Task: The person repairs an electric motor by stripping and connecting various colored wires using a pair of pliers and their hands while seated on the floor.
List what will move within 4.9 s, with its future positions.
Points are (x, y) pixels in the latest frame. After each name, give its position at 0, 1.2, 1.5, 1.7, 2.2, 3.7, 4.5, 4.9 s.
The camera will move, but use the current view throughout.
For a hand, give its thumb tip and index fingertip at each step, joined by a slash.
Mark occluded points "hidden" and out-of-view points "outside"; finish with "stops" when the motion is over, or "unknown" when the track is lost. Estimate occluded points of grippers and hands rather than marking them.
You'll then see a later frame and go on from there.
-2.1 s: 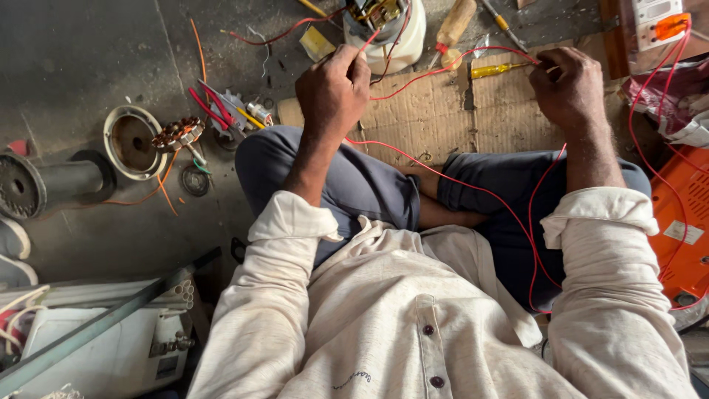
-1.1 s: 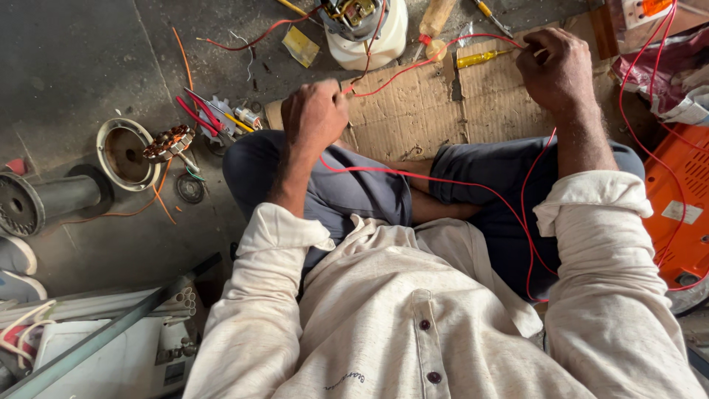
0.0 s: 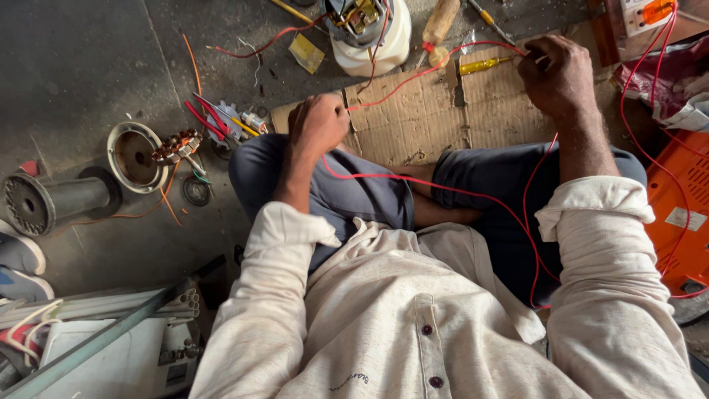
red test lead wire: (465, 192) (388, 146) (391, 148) (394, 154) (409, 176) (485, 166) (459, 147) (424, 127)
red test lead wire: (510, 47) (508, 52) (510, 55) (513, 54) (513, 52) (507, 64) stops
left hand: (341, 107)/(338, 111) outside outside outside (316, 47)/(312, 52) (373, 104)/(373, 100) (317, 70)/(319, 63) (306, 28)/(305, 23)

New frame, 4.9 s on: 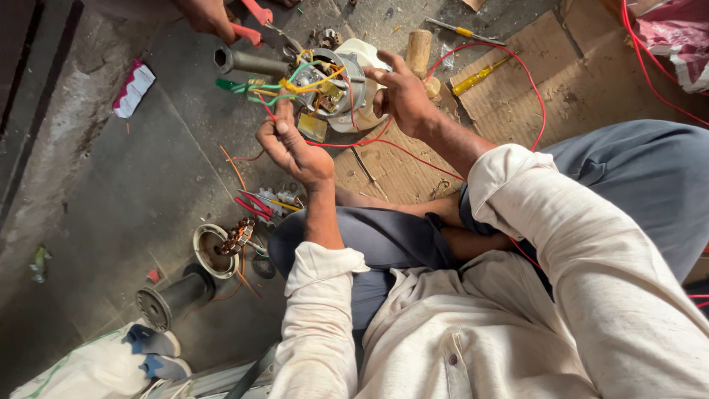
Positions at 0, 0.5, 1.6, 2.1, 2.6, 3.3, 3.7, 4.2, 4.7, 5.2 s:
yellow tester screwdriver: (477, 78) (477, 78) (477, 78) (477, 78) (477, 78) (477, 78) (477, 78) (477, 78) (477, 78) (448, 54)
red test lead wire: (427, 163) (425, 161) (425, 159) (416, 133) (373, 121) (413, 138) (404, 147) (407, 194) (429, 192) (384, 188)
left hand: (281, 125)/(282, 117) (291, 120)/(294, 114) (297, 115)/(297, 111) (306, 117)/(300, 110) (307, 119)/(289, 111) (305, 125)/(286, 115) (294, 135)/(287, 128) (273, 146)/(277, 140) (292, 139)/(296, 133) (275, 82)/(282, 71)
right hand: (378, 76)/(376, 53) (373, 100)/(372, 61) (379, 93)/(386, 64) (381, 104)/(387, 55) (378, 83)/(394, 51) (384, 94)/(385, 64) (381, 102)/(384, 59) (398, 95)/(389, 69) (487, 62)/(474, 51) (463, 51)/(469, 34)

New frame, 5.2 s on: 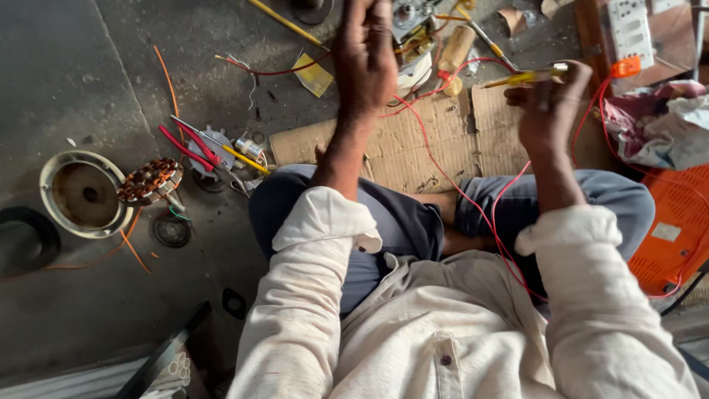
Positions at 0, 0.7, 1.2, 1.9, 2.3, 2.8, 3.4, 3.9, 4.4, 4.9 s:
yellow tester screwdriver: (526, 78) (472, 39) (440, 44) (505, 82) (527, 94) (521, 126) stops
red test lead wire: (449, 180) (444, 175) (446, 179) (462, 196) (464, 189) (474, 217) (490, 215) (489, 213) (481, 209) (490, 213)
left hand: (379, 5)/outside (392, 4)/(394, 13) (398, 7)/(396, 19) (405, 5)/outside (383, 14)/(385, 10) (376, 123)/(374, 119) (343, 108)/(340, 108) (374, 112)/(372, 110) (372, 110)/(371, 109) (410, 88)/(406, 89)
right hand: (523, 82)/(539, 70) (479, 52)/(495, 22) (441, 53)/(451, 32) (453, 53)/(447, 47) (522, 109)/(532, 72) (622, 72)/(651, 51) outside (641, 77)/(645, 55) (599, 95)/(597, 82) (596, 96)/(592, 84)

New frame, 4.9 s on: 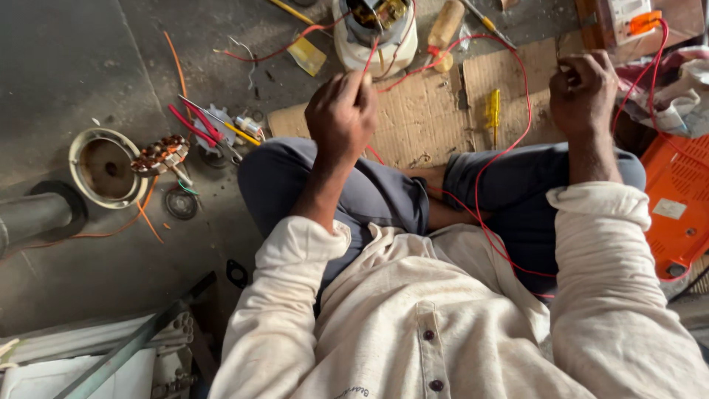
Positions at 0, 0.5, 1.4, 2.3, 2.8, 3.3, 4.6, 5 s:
yellow tester screwdriver: (494, 113) (494, 113) (494, 113) (477, 23) hidden hidden (469, 81) (443, 83)
red test lead wire: (449, 194) (445, 193) (448, 198) (447, 200) (443, 200) (442, 202) (484, 188) (485, 172)
left hand: (368, 77)/(365, 79) (396, 55)/(390, 66) (395, 57)/(390, 64) (401, 61)/(395, 65) (399, 63)/(394, 66) (402, 63)/(395, 61) (415, 98)/(413, 96) (386, 122)/(386, 113)
right hand: (572, 80)/(566, 69) (568, 78)/(566, 68) (561, 77)/(556, 66) (492, 34)/(488, 18) unknown

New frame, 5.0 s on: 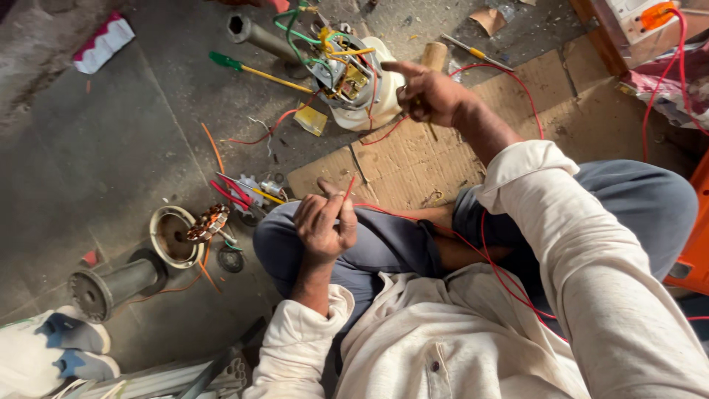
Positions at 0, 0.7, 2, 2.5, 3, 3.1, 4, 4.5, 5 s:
yellow tester screwdriver: (429, 125) (415, 134) hidden hidden hidden hidden (621, 94) (629, 143) (563, 66)
red test lead wire: (452, 232) (452, 233) (512, 252) (508, 168) (542, 251) (544, 250) (513, 241) (497, 229) (481, 210)
left hand: (347, 196)/(344, 190) (354, 190)/(348, 184) (479, 165)/(479, 141) (390, 208)/(391, 201) (401, 201)/(401, 196) (404, 201)/(405, 195) (412, 202)/(411, 198) (556, 90)/(545, 76) (466, 8)/(471, 21)
right hand: (405, 93)/(385, 65) (389, 109)/(374, 80) (544, 53)/(533, 43) outside (686, 16)/(684, 17) (686, 16)/(684, 17) (669, 17)/(647, 24) (656, 62)/(610, 95) (665, 40)/(625, 42)

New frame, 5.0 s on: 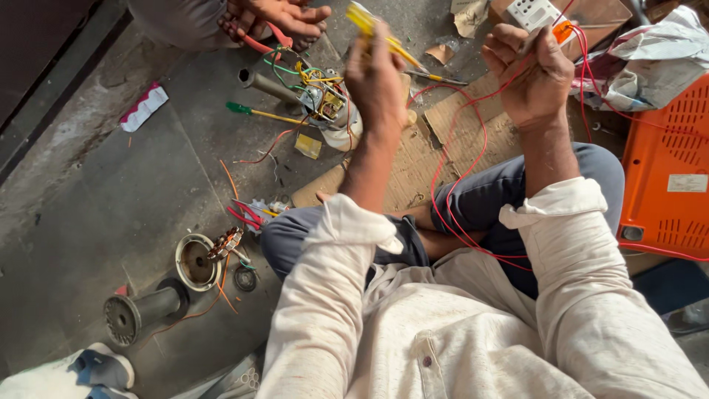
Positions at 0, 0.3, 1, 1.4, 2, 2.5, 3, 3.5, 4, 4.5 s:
yellow tester screwdriver: (380, 34) (345, 18) (215, 74) (215, 74) hidden hidden hidden hidden hidden hidden
red test lead wire: (439, 199) (440, 194) (446, 204) (437, 224) (349, 192) (378, 217) stops
red test lead wire: (460, 91) (460, 91) (460, 91) (460, 91) (460, 91) (423, 92) (421, 92) (423, 91) (427, 90) (431, 90)
left hand: (382, 29)/(392, 39) (320, 13)/(322, 3) (405, 241)/(400, 238) (343, 222)/(340, 216) (247, 205)/(247, 194) (220, 189)/(219, 183) (220, 187)/(219, 182) (217, 187)/(216, 181) (212, 187)/(211, 182) (211, 187)/(209, 182)
right hand: (553, 32)/(521, 39) (528, 40)/(508, 54) (463, 58)/(459, 55) (397, 154)/(391, 151) (377, 169)/(371, 160) (400, 114)/(398, 109) stops

